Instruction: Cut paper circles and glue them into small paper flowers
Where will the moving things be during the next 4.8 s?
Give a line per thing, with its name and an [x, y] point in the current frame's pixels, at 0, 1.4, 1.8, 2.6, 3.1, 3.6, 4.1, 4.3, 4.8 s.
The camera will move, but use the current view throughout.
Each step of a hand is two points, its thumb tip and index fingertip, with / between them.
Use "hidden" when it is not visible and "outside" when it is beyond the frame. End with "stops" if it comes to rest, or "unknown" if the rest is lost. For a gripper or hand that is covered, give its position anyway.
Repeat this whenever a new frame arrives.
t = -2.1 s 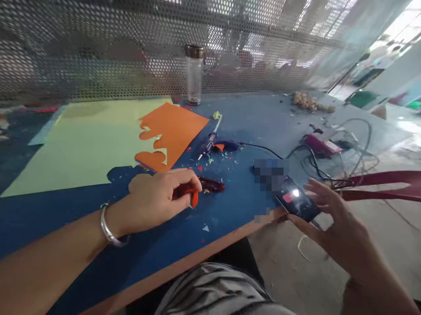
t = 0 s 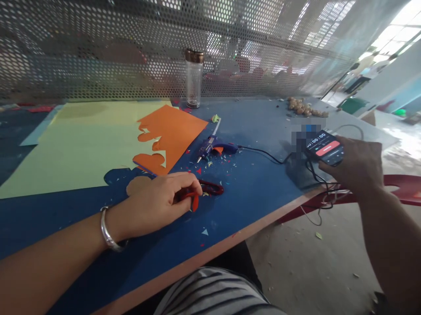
black smartphone: [324, 147] [316, 151] stops
small orange paper flower: [194, 202] [201, 198] [176, 167] [189, 163] [184, 170] [182, 169] [174, 157] [171, 155] [178, 168]
left hand: [189, 198]/[197, 200] [195, 196]/[198, 194] [183, 171]/[181, 166] [187, 165]/[187, 162] [183, 172]/[180, 170] [181, 170]/[180, 167] [168, 157]/[166, 153] [165, 155]/[162, 151] [174, 163]/[171, 164]
right hand: [319, 158]/[328, 146] [226, 193]/[221, 185] [180, 165]/[183, 160] [194, 165]/[189, 162] [191, 171]/[191, 170] [190, 172]/[191, 172] [194, 167]/[200, 166] [200, 170]/[202, 168] [209, 154]/[215, 146]

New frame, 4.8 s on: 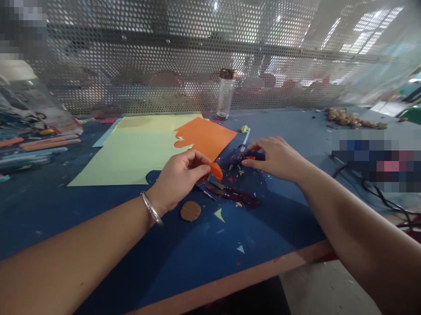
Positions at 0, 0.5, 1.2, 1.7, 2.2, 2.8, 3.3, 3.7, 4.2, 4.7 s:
blue hot glue gun: [243, 154] [240, 155] [239, 156] [242, 141] [241, 141] [242, 140] stops
right hand: [243, 161]/[249, 153] [248, 159]/[250, 154] [246, 163]/[248, 155] [250, 153]/[252, 143] [251, 152]/[250, 142] [252, 151]/[251, 142] [252, 151]/[251, 142] [252, 150]/[250, 142] [253, 150]/[250, 141] [253, 152]/[256, 145]

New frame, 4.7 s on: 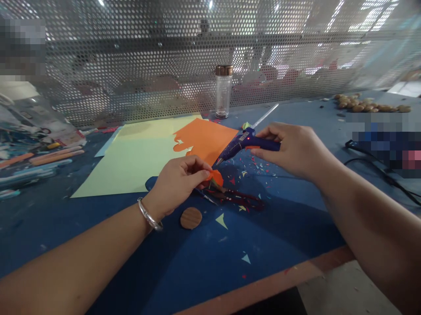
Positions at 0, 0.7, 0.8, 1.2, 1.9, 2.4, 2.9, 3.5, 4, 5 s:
small orange paper flower: [216, 178] [220, 171] [220, 170] [223, 171] [221, 166] [222, 166] [221, 170] [218, 172] [220, 174] [223, 171]
blue hot glue gun: [244, 140] [252, 158] [252, 160] hidden hidden hidden hidden hidden hidden hidden
left hand: [214, 175]/[210, 175] [215, 167]/[213, 169] [216, 167]/[212, 169] [222, 171]/[215, 172] [212, 164]/[204, 168] [212, 165]/[209, 167] [227, 179]/[215, 168] [220, 178]/[219, 172] [227, 174]/[218, 171] [225, 179]/[216, 168]
right hand: [253, 151]/[256, 143] [242, 159]/[246, 157] [236, 166]/[239, 165] [234, 172]/[231, 174] [232, 171]/[232, 174] [231, 173]/[232, 174] [231, 175]/[231, 177] [230, 177]/[229, 179] [231, 177]/[229, 180] [234, 171]/[233, 176]

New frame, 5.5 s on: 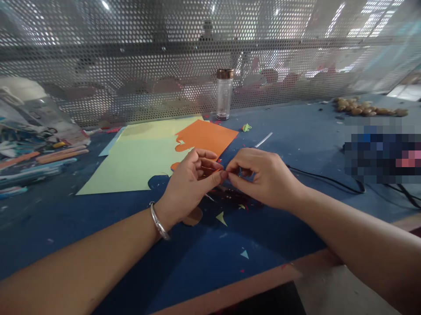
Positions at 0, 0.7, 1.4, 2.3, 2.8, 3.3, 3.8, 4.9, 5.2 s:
small orange paper flower: [222, 172] [221, 174] [223, 170] [225, 169] [222, 172] [218, 173] [225, 173] [232, 171] [235, 183]
left hand: [232, 173]/[215, 159] [231, 181]/[218, 158] [230, 180]/[219, 166] [229, 183]/[222, 162] [228, 184]/[223, 161] [232, 178]/[219, 170] [227, 167]/[219, 176] [197, 151]/[198, 149] [173, 156]/[179, 156]
right hand: [232, 175]/[230, 178] [233, 171]/[234, 178] [236, 168]/[239, 175] [246, 155]/[248, 160] [243, 168]/[238, 168] [233, 184]/[231, 181] [236, 177]/[233, 179] [237, 174]/[244, 181] [241, 183]/[250, 190]

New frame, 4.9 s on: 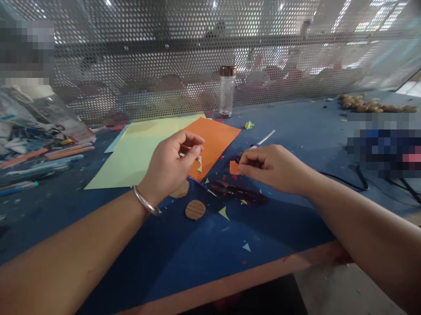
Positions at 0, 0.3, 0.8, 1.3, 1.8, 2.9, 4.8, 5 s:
small orange paper flower: [235, 167] [237, 178] stops
orange paper sheet: [210, 143] [210, 143] [210, 143] [208, 143] [206, 123] [146, 125] stops
light green paper sheet: [136, 158] [136, 158] [136, 158] [136, 158] [136, 158] [136, 158] [194, 167] [187, 177]
yellow paper strip: [160, 127] [160, 127] [160, 127] [160, 127] [160, 127] [160, 127] [132, 206] [131, 195]
left hand: [201, 147]/[202, 145] [177, 152]/[182, 152] [177, 167]/[182, 153] [184, 127]/[181, 123] [185, 112]/[183, 112] [160, 170]/[168, 158] [168, 165]/[166, 166] [166, 158]/[167, 159]
right hand: [239, 169]/[247, 177] [243, 178]/[252, 185] [241, 171]/[252, 178] [237, 163]/[246, 172] [237, 161]/[246, 170] [234, 166]/[242, 176] [241, 196]/[246, 189] [244, 196]/[250, 191]

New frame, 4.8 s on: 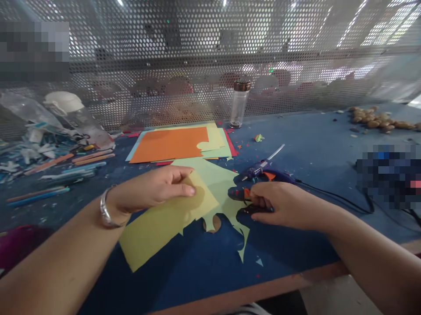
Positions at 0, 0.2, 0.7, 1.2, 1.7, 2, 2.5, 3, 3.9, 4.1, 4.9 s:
light green paper sheet: [214, 186] [206, 192] [196, 191] [189, 173] [182, 158] [173, 156] stops
yellow paper strip: [164, 222] [157, 207] [193, 174] [184, 153] [176, 136] [161, 189] [193, 239] [196, 239] [199, 241] [200, 242] [205, 243]
dark red scissors: [258, 208] [257, 208] [257, 208] [253, 206] [255, 206] [256, 201] [252, 191] [247, 198] [247, 200] stops
left hand: [195, 187]/[192, 186] [188, 175]/[187, 174] [202, 170]/[201, 168] unknown
right hand: [255, 214]/[260, 208] [258, 214]/[264, 210] [258, 212]/[261, 209] [261, 213]/[261, 210] [266, 211]/[266, 211] [261, 208]/[267, 207] [242, 195]/[244, 195] [240, 202]/[243, 204] [241, 204]/[243, 205] [241, 205]/[243, 205] [242, 208]/[244, 208]

